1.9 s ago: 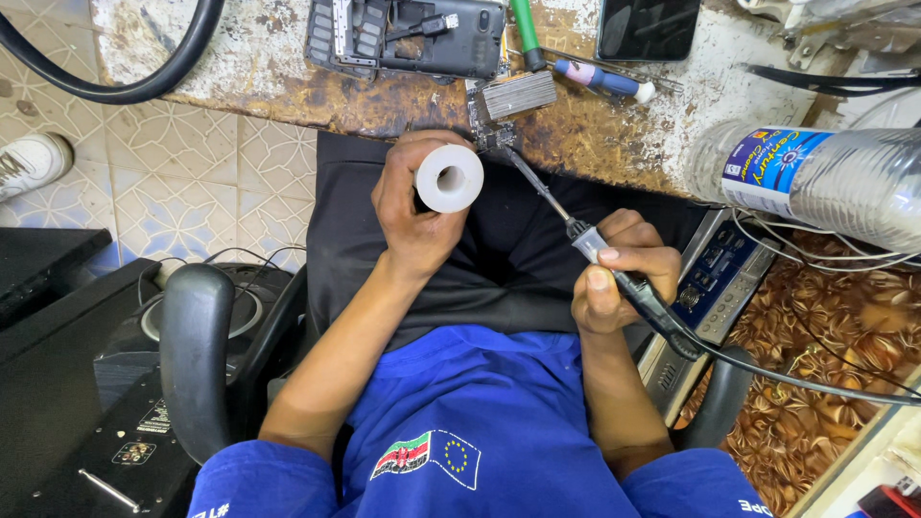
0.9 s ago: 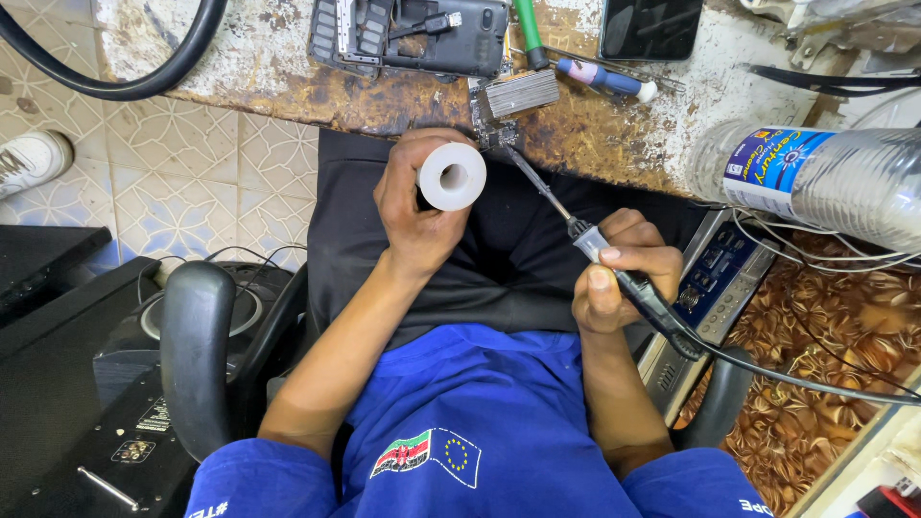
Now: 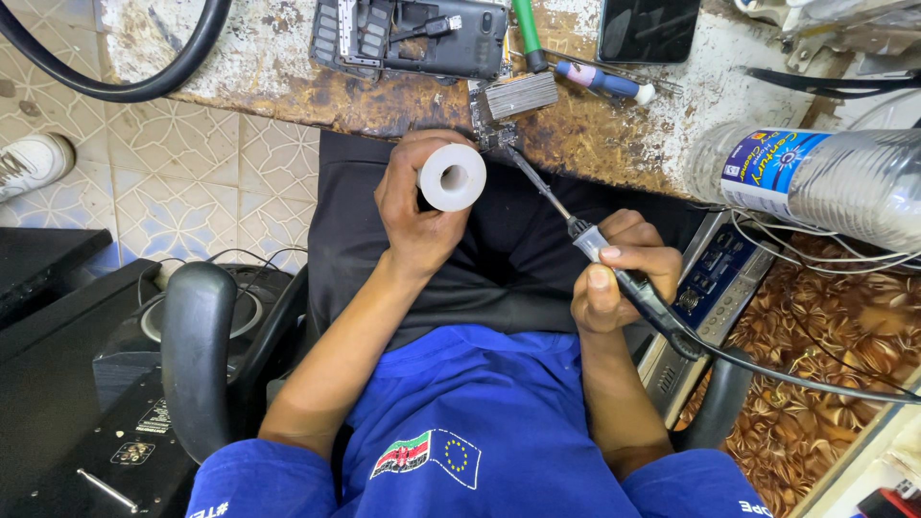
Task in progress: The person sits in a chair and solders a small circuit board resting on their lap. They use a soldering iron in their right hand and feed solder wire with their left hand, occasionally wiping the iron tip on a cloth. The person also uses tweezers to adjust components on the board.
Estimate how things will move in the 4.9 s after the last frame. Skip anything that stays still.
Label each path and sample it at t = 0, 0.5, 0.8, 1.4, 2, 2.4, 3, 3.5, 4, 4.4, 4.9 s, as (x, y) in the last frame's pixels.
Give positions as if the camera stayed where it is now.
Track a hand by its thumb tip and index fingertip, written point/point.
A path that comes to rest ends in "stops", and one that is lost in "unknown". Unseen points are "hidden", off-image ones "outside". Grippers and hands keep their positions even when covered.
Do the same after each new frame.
soldering iron: (591, 242) (594, 242) (593, 245) (584, 248) (581, 248) (580, 253) (577, 251) (578, 253) (636, 249) (619, 242) (613, 241)
right hand: (595, 268)/(606, 259) (598, 271)/(608, 260) (595, 274)/(608, 263) (585, 279)/(598, 268) (582, 280)/(593, 268) (580, 284)/(591, 273) (575, 283)/(588, 273) (575, 284)/(588, 275) (658, 273)/(664, 266) (645, 258)/(648, 253) (640, 257)/(644, 251)

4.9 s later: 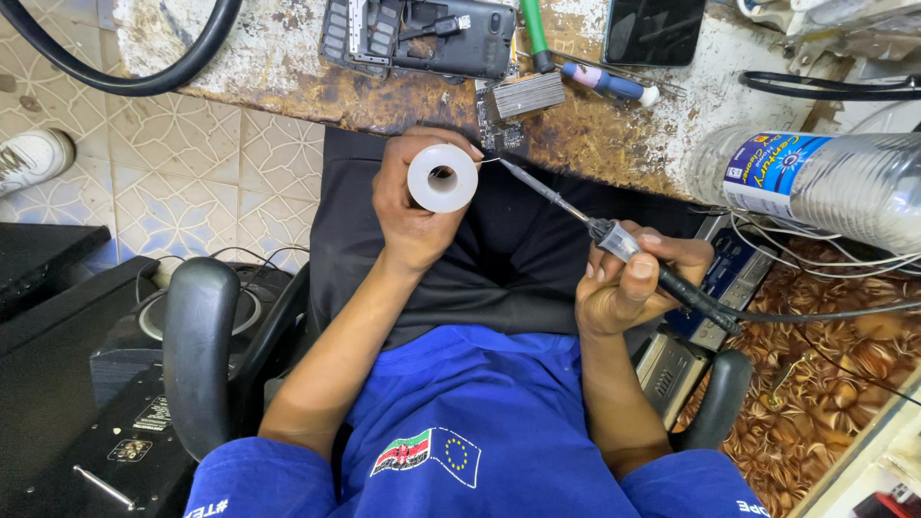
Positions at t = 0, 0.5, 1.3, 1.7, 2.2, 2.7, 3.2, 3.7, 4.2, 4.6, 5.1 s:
soldering iron: (617, 240) (618, 240) (586, 252) (583, 249) (583, 252) (578, 253) (579, 252) (581, 254) stops
right hand: (644, 256)/(648, 251) (645, 258)/(649, 251) (592, 278)/(604, 268) (585, 278)/(598, 266) (585, 282)/(597, 269) (577, 280)/(589, 271) (579, 280)/(592, 271) (583, 283)/(595, 271) (589, 280)/(599, 264) stops

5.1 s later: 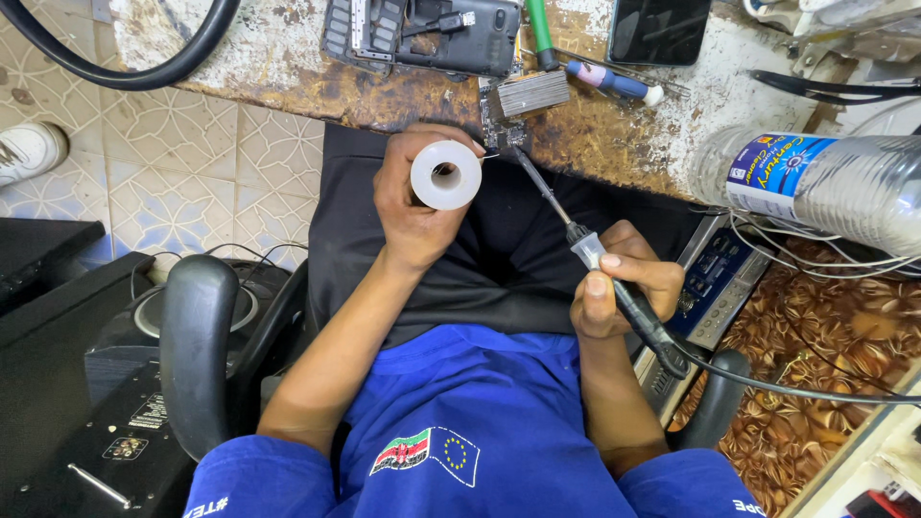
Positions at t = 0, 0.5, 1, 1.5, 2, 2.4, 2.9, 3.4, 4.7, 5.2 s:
right hand: (596, 278)/(605, 263) (595, 277)/(604, 262) (593, 277)/(605, 264) (592, 277)/(602, 264) (590, 279)/(601, 266) (588, 279)/(600, 266) (594, 285)/(603, 272) (590, 282)/(600, 271) (589, 283)/(599, 271) (575, 284)/(587, 274)

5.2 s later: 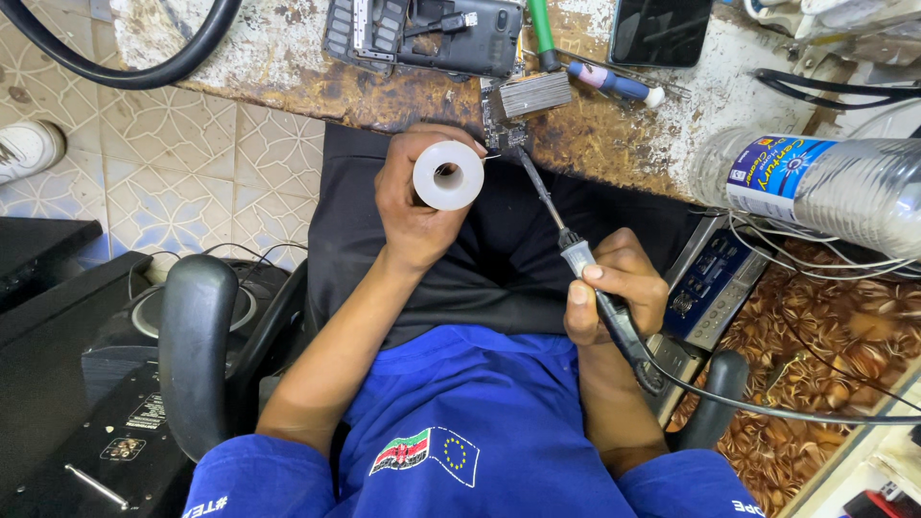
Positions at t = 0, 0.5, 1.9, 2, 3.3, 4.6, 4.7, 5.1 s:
soldering iron: (577, 256) (575, 259) (580, 263) (587, 266) (643, 287) (673, 284) (670, 278) (650, 192)
white solder wire spool: (448, 176) (447, 177) (449, 178) (443, 173) (280, 81) stops
short black USB plug stub: (449, 24) (449, 24) (449, 24) (449, 24) (449, 24) (454, 129) (457, 152) hidden
left hand: (480, 158)/(460, 157) (479, 157)/(460, 156) (481, 164)/(459, 154) (480, 163)/(446, 139) (369, 140)/(356, 110) (442, 148)/(463, 105) (444, 164)/(469, 128) (491, 179)/(498, 137)
right hand: (577, 284)/(589, 275) (575, 287)/(587, 277) (582, 295)/(593, 283) (590, 302)/(602, 287) (653, 321)/(665, 307) (673, 321)/(691, 301) (660, 315)/(681, 292) (605, 231)/(616, 203)

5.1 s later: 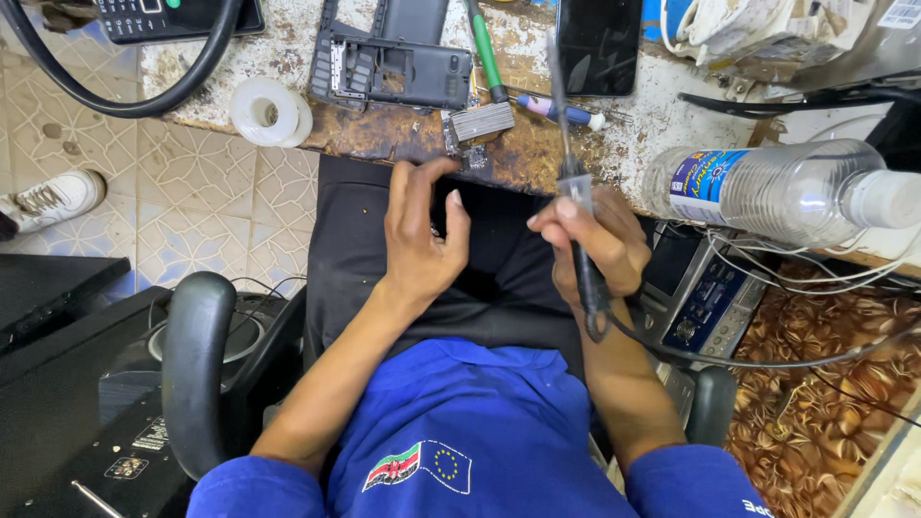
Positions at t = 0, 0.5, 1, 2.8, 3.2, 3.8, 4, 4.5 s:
soldering iron: (577, 194) (548, 106) (538, 96) (616, 222) (618, 226) (631, 235) stops
short black USB plug stub: hidden hidden hidden hidden hidden (449, 239) (460, 216) (472, 208)
ribbed metal heat sink block: (482, 121) (480, 121) (483, 126) (477, 148) stops
small circuit board: (462, 148) (464, 147) (463, 153) (457, 170) stops
left hand: (454, 195)/(457, 158) (471, 184)/(465, 152) (464, 181)/(459, 159) unknown
right hand: (541, 230)/(550, 206) (508, 140)/(512, 115) (504, 137)/(502, 108) (576, 254)/(601, 237) (575, 258)/(593, 235) (597, 266)/(620, 242) (602, 272)/(624, 245) (601, 273)/(622, 248)

